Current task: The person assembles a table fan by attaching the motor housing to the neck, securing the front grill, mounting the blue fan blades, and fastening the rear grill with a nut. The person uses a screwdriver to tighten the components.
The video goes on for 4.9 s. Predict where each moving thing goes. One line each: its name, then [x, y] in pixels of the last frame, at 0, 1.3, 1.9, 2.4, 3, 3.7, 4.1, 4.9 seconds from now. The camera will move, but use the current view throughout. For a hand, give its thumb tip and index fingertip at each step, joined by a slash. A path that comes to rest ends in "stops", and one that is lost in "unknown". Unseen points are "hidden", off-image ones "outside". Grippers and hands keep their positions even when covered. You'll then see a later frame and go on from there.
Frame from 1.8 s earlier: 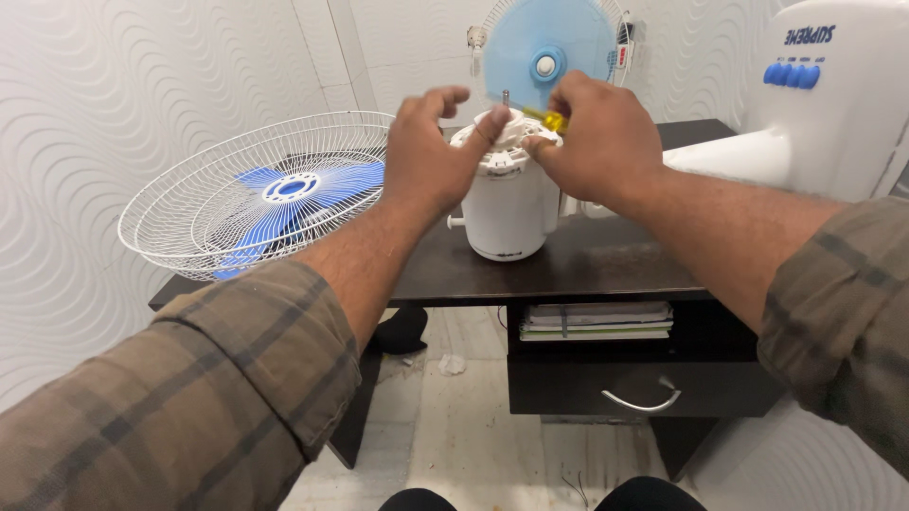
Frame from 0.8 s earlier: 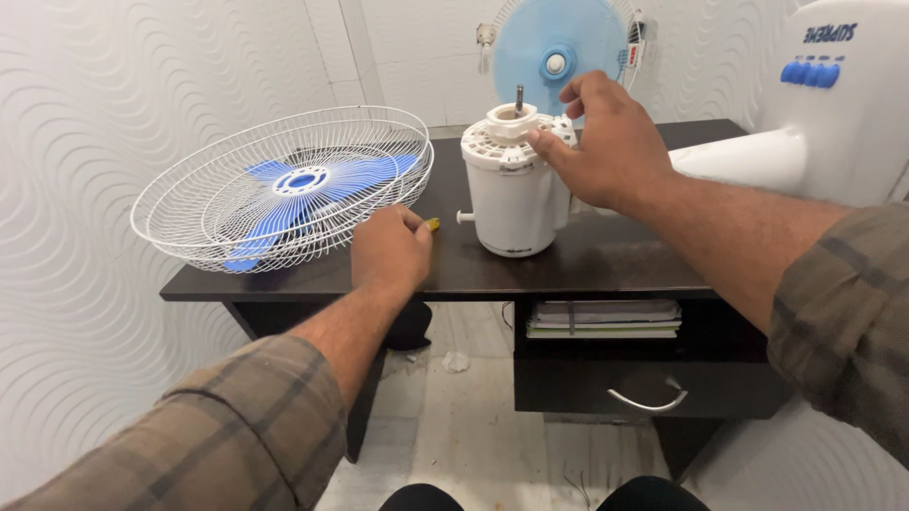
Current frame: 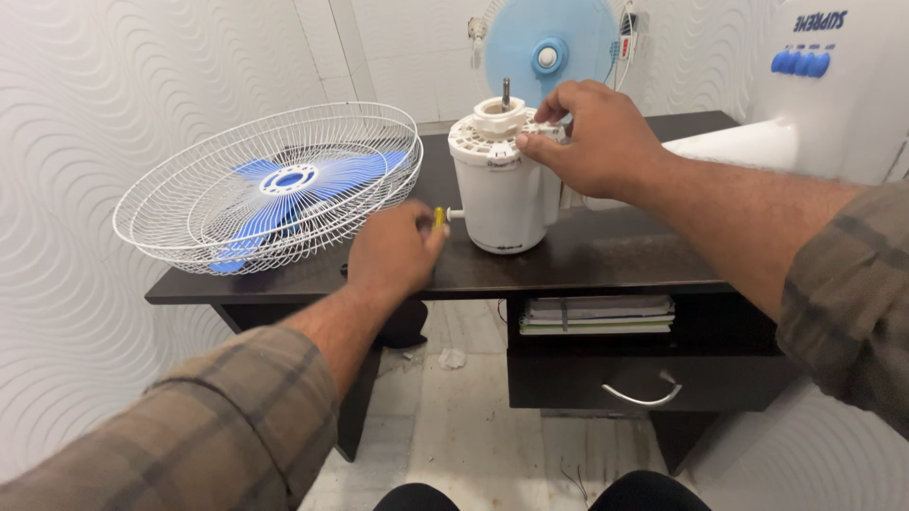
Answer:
yellow-handled screwdriver: [439, 219] [434, 242] stops
white plastic ring nut: [500, 114] [500, 114] [500, 114] [494, 111] [463, 107] [430, 209] [420, 220] [418, 228]
left hand: [446, 229]/[433, 221] [496, 150]/[450, 80] [459, 103]/[413, 100] [502, 127]/[478, 83] [478, 130]/[436, 87] [376, 200]/[326, 172] [212, 215]/[200, 247] [193, 194]/[196, 205]
right hand: [522, 146]/[550, 118] [522, 182]/[545, 117] [524, 179]/[544, 115] [519, 179]/[540, 115] [528, 115]/[561, 103] [446, 190]/[434, 197] [436, 191]/[425, 209] [420, 175]/[426, 210]

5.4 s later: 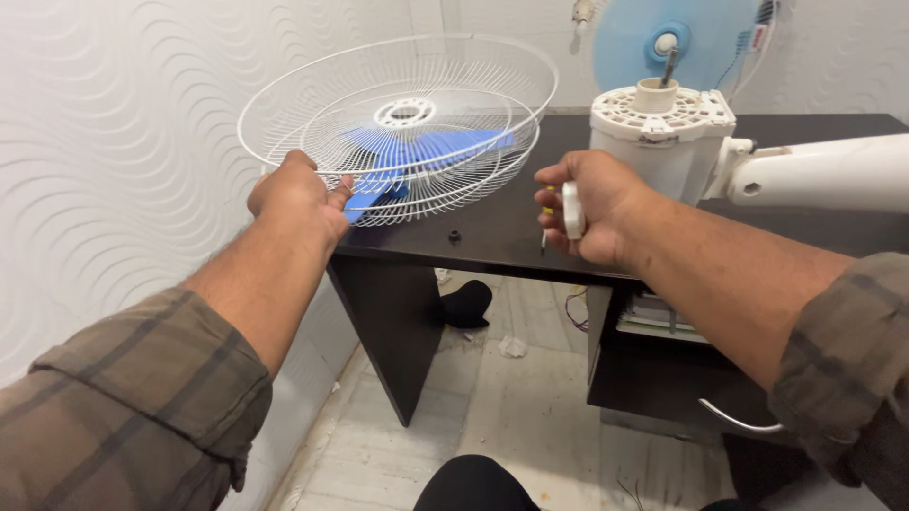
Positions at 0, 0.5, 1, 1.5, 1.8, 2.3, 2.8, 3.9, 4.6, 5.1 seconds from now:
white plastic ring nut: [571, 210] [597, 143] [829, 67] outside outside outside outside outside outside outside
white wire rear fan grille: [405, 112] [417, 3] outside [657, 61] [673, 93] [672, 106] [647, 98] [634, 115] stops
left hand: [309, 162]/[303, 170] [284, 132]/[290, 139] [341, 93]/[360, 106] [411, 74]/[416, 91] [433, 89]/[432, 105] [429, 91]/[424, 108] [410, 86]/[410, 102] [396, 75]/[414, 97] [376, 54]/[415, 79] [417, 88]/[432, 119]
right hand: [552, 179]/[541, 180] [621, 18]/[585, 65] outside outside/[886, 60] outside/[900, 101] outside/[892, 120] outside/[861, 128] outside outside/[906, 116] outside/[904, 121]

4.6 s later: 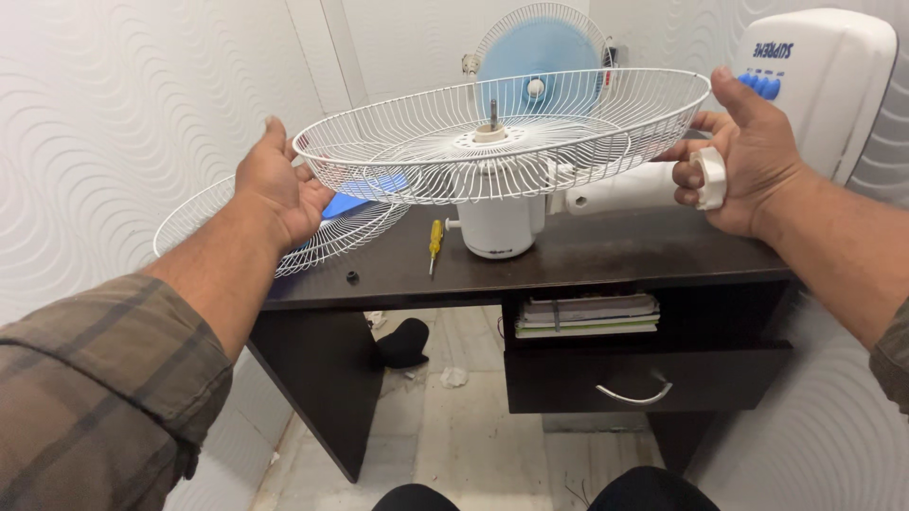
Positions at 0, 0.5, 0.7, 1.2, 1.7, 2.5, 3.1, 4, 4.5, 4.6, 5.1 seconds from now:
white plastic ring nut: [710, 177] [710, 182] [708, 178] [703, 182] hidden hidden [656, 81] [502, 137] [497, 136] [499, 134] [491, 134]
white wire rear fan grille: [491, 138] [492, 140] [491, 140] [489, 144] [496, 140] [495, 145] [493, 146] [506, 159] [503, 159] stops
left hand: [278, 115]/[318, 132] [316, 138]/[339, 162] [310, 139]/[334, 164] [298, 133]/[333, 141] [299, 100]/[288, 103] [461, 199]/[449, 162] [498, 199]/[498, 154] [501, 206]/[491, 147] [497, 188]/[480, 150] [495, 187]/[463, 139] [494, 186]/[460, 157]
right hand: [721, 72]/[675, 117] [725, 72]/[675, 121] [731, 65]/[677, 114] [707, 79]/[687, 106] [742, 5]/[753, 28] [664, 87]/[688, 85] [636, 65]/[635, 59] [500, 129]/[509, 122] [531, 140]/[505, 83] [534, 149]/[523, 92] [530, 179]/[512, 118]

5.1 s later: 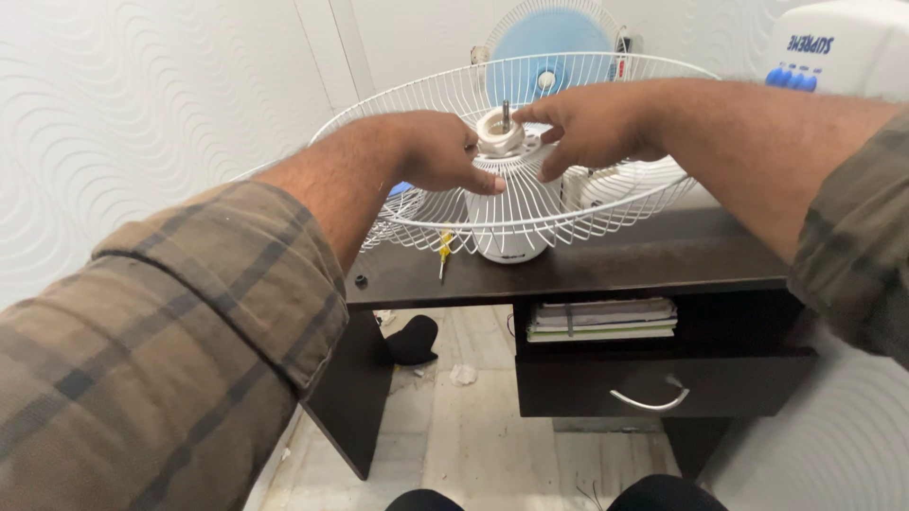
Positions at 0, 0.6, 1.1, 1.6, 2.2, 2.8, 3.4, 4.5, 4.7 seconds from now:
left hand: [502, 191]/[464, 157] [501, 189]/[478, 157] [501, 190]/[484, 150] [504, 193]/[479, 137] [513, 181]/[485, 125] [493, 171]/[471, 130] [493, 185]/[479, 138] [505, 184]/[484, 147] [504, 185]/[473, 148]
right hand: [541, 182]/[522, 114] [544, 189]/[530, 113] [540, 194]/[527, 116] [547, 189]/[535, 123] [544, 190]/[537, 117] [547, 191]/[535, 126] [554, 184]/[539, 120] [554, 183]/[514, 152] [551, 187]/[512, 154]

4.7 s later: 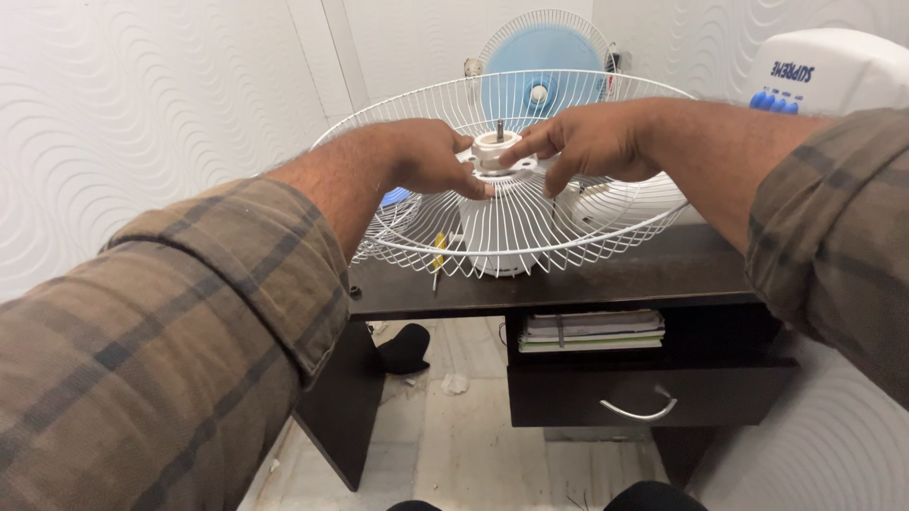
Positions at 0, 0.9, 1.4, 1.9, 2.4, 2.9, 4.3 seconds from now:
left hand: [492, 196]/[462, 159] [490, 202]/[463, 163] [491, 200]/[454, 156] [491, 196]/[463, 144] [490, 197]/[459, 133] [494, 202]/[470, 171] [497, 202]/[459, 141]
right hand: [538, 198]/[500, 166] [545, 186]/[524, 151] [544, 180]/[534, 132] [539, 191]/[518, 168] [540, 184]/[514, 148] [542, 190]/[526, 129] [538, 185]/[532, 118]

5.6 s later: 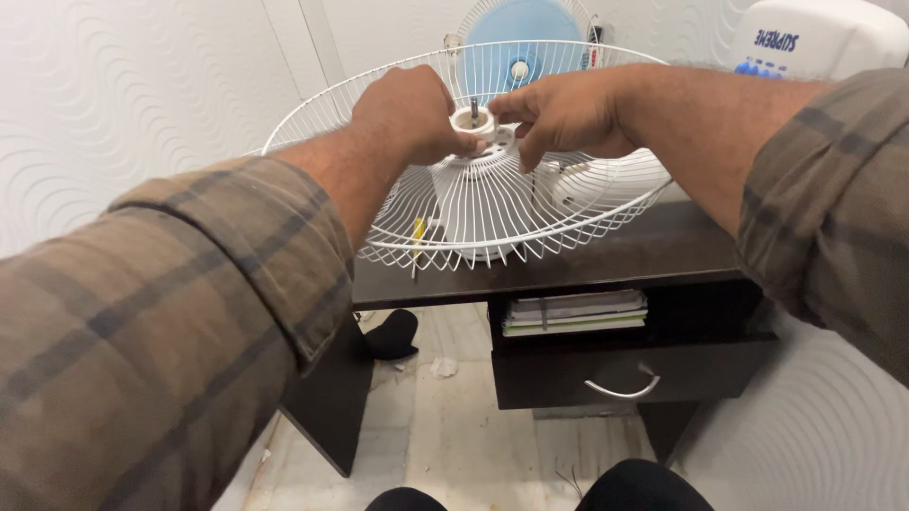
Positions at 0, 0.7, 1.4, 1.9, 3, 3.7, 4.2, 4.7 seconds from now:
left hand: [477, 156]/[433, 139] [476, 179]/[470, 154] [482, 197]/[435, 123] [483, 195]/[447, 114] [484, 192]/[443, 126] [483, 196]/[456, 134] [481, 197]/[451, 133] [484, 195]/[435, 129]
right hand: [516, 171]/[497, 113] [520, 152]/[506, 102] [501, 134]/[499, 113] [498, 129]/[508, 115] [501, 127]/[502, 115] [495, 133]/[504, 120] [498, 139]/[503, 109] [499, 146]/[510, 122]

